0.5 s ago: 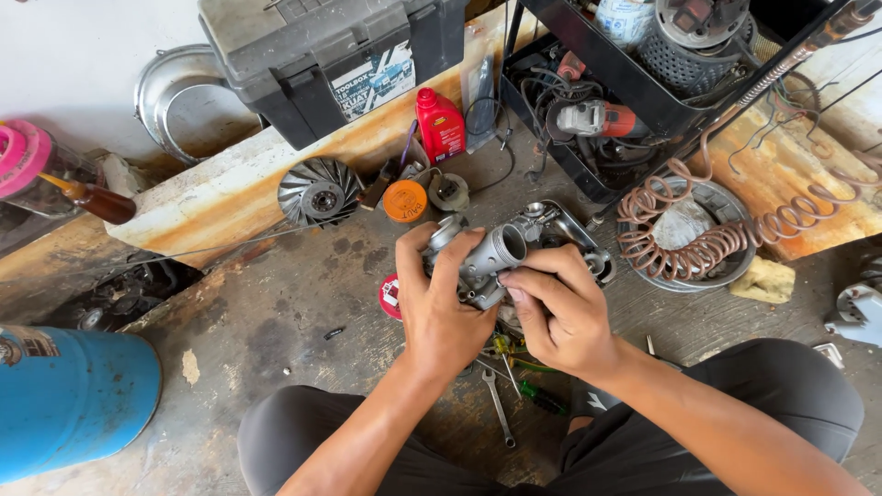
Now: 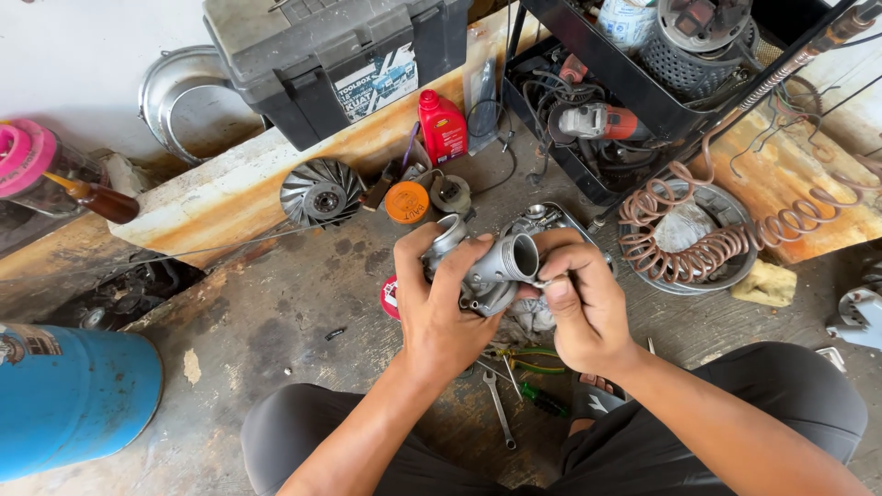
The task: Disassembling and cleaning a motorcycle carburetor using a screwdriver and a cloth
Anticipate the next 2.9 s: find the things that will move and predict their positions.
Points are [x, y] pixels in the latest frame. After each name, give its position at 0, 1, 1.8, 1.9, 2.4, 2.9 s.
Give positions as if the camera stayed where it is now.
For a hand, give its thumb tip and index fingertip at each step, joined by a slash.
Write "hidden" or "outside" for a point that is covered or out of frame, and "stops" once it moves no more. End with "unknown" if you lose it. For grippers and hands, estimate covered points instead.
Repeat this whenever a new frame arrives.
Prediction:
small metal screw: [540, 284] [513, 273] [503, 269] [508, 268] [498, 272] hidden
left hand: [514, 271]/[490, 236] [505, 277]/[477, 220] [498, 276]/[476, 222] [501, 278]/[479, 222] [502, 271]/[475, 233] [507, 272]/[478, 238]
right hand: [561, 279]/[541, 279] [531, 274]/[513, 277] [527, 271]/[509, 275] [526, 271]/[517, 272] [527, 271]/[500, 270] [526, 276]/[499, 283]

